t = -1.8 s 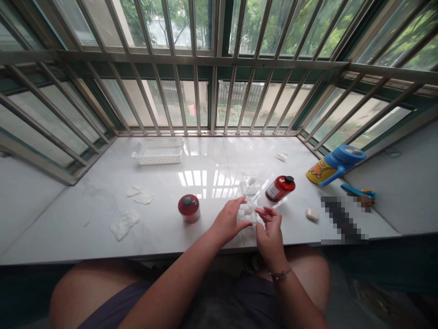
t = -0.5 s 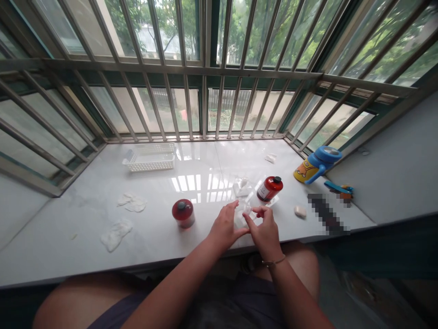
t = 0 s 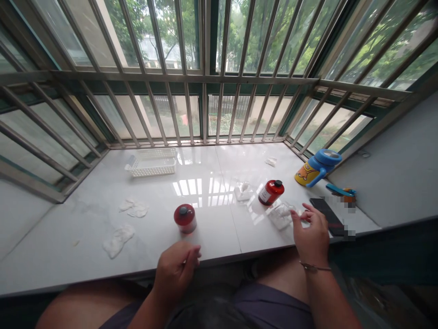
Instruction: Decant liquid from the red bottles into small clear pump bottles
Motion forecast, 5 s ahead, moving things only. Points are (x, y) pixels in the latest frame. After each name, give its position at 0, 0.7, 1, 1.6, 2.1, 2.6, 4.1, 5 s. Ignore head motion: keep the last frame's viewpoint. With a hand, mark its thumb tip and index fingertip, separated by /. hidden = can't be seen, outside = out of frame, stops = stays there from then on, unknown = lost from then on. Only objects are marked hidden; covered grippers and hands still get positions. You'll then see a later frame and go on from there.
red bottle with white label: (271, 192) (271, 192) (271, 192) (271, 192) (238, 185) (210, 179) (200, 184) (200, 184)
small clear pump bottle: (243, 192) (244, 190) (225, 188) (184, 197) stops
crumpled white wipe: (118, 240) (118, 240) (118, 240) (118, 240) (118, 240) (118, 240) (181, 251) (245, 224)
white pump head: (244, 186) (245, 186) (226, 182) (185, 192) stops
left hand: (194, 249)/(199, 261) (195, 219)/(184, 203) (195, 220)/(184, 204) (195, 219)/(184, 204) (195, 219)/(184, 204) (195, 219)/(184, 203) (174, 246)/(178, 249) (196, 228)/(181, 209)
right hand: (292, 212)/(300, 218) (237, 191)/(249, 182) (222, 188)/(232, 178) (203, 190)/(207, 174) (259, 183)/(263, 176) (207, 184)/(206, 171) (205, 260)/(202, 246) (238, 240)/(240, 226)

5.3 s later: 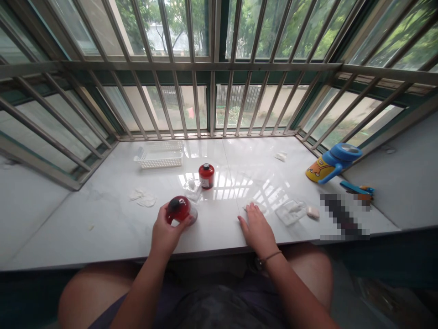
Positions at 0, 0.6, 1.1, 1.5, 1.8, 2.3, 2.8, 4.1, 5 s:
red bottle with white label: (181, 211) (138, 218) (139, 218) (149, 218) (175, 217) stops
crumpled white wipe: (254, 209) (216, 214) (193, 212) (204, 230) (220, 239) (220, 241) (161, 218) (121, 221) (121, 221)
small white cotton pad: (281, 156) (281, 156) (281, 156) (281, 156) (281, 156) (281, 156) (281, 156) (266, 155) hidden
left hand: (190, 215)/(174, 203) (151, 218)/(129, 213) (151, 222)/(130, 213) (160, 221)/(142, 212) (184, 223)/(170, 209) (180, 230)/(163, 208) (161, 211)/(159, 210) (183, 236)/(181, 234) (186, 235)/(165, 225)
right hand: (240, 217)/(245, 207) (214, 227)/(213, 212) (184, 236)/(185, 218) (203, 252)/(198, 242) (229, 250)/(224, 249) (229, 244)/(227, 250) (168, 210)/(166, 201) (268, 159)/(272, 156) (244, 226)/(243, 217)

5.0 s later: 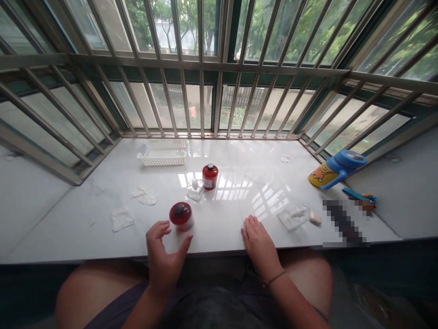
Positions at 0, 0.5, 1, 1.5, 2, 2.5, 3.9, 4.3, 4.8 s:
red bottle with white label: (182, 218) (178, 217) (146, 220) (137, 224) (132, 225) (156, 214) (161, 215) (149, 223) (86, 237)
left hand: (189, 235)/(169, 224) (188, 217)/(171, 205) (160, 216)/(135, 206) (152, 219)/(125, 209) (147, 219)/(120, 211) (171, 213)/(150, 203) (173, 214)/(153, 203) (162, 222)/(143, 210) (104, 228)/(62, 222)
right hand: (246, 228)/(245, 219) (231, 229)/(230, 217) (188, 248)/(185, 231) (195, 220)/(195, 208) (234, 195)/(234, 187) (236, 245)/(231, 228) (201, 228)/(204, 212) (240, 232)/(242, 221) (169, 219)/(179, 203)

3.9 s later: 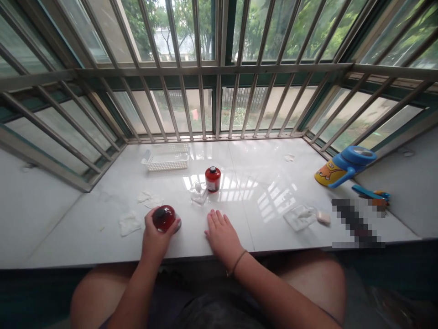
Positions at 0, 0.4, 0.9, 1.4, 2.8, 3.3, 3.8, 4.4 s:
red bottle with white label: (166, 219) (154, 228) (94, 244) hidden (148, 223) (201, 220) (245, 188) (253, 172)
small clear pump bottle: (300, 217) (300, 217) (300, 217) (300, 217) (300, 217) (299, 221) (279, 194) (269, 173)
left hand: (178, 218)/(157, 208) (167, 226)/(148, 215) (111, 235)/(73, 230) unknown
right hand: (206, 231)/(208, 214) (246, 234)/(247, 223) (174, 223)/(183, 206) (167, 211)/(175, 196) (195, 228)/(193, 227) (284, 222)/(303, 213) (274, 197)/(286, 191) (261, 173)/(272, 164)

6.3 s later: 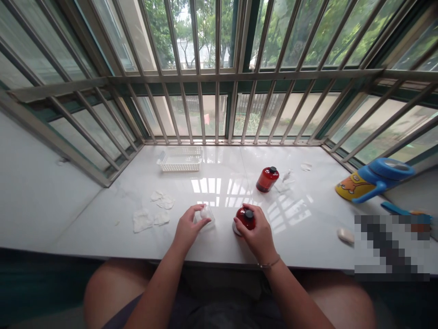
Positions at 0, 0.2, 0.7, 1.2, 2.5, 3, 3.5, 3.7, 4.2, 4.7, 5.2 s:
white pump head: (205, 212) (204, 212) (204, 212) (205, 212) (205, 207) (203, 208) (176, 201) (166, 204) (167, 202) stops
left hand: (210, 218)/(203, 210) (210, 217)/(202, 208) (211, 216)/(201, 212) (211, 219)/(206, 216) (209, 212)/(206, 207) (207, 212)/(204, 206) (175, 204)/(179, 198) (164, 202)/(168, 197) (179, 200)/(183, 191) (248, 221)/(254, 210) (250, 225)/(249, 210)

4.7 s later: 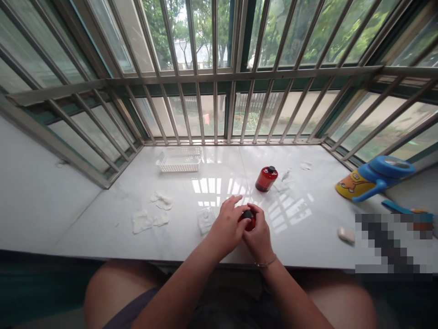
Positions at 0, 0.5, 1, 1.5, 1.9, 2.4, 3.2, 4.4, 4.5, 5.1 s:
small clear pump bottle: (205, 221) (205, 221) (205, 221) (205, 221) (205, 221) (205, 221) hidden (207, 220) (207, 220) (215, 230)
black bottle cap: (248, 215) (248, 214) (248, 214) (248, 214) (248, 214) (249, 214) (231, 209) (177, 221) stops
left hand: (246, 221)/(252, 210) (248, 225)/(247, 210) (249, 224)/(246, 203) (251, 221)/(247, 211) (244, 224)/(245, 202) (246, 222)/(248, 211) (232, 211)/(227, 202) (213, 229)/(200, 204) (214, 226)/(202, 206) (221, 242)/(213, 213)
right hand: (238, 220)/(249, 205) (236, 220)/(248, 206) (235, 221)/(248, 206) (237, 221)/(248, 207) (235, 221)/(247, 207) (236, 220)/(248, 207) (235, 220)/(247, 207) (238, 230)/(250, 205) stops

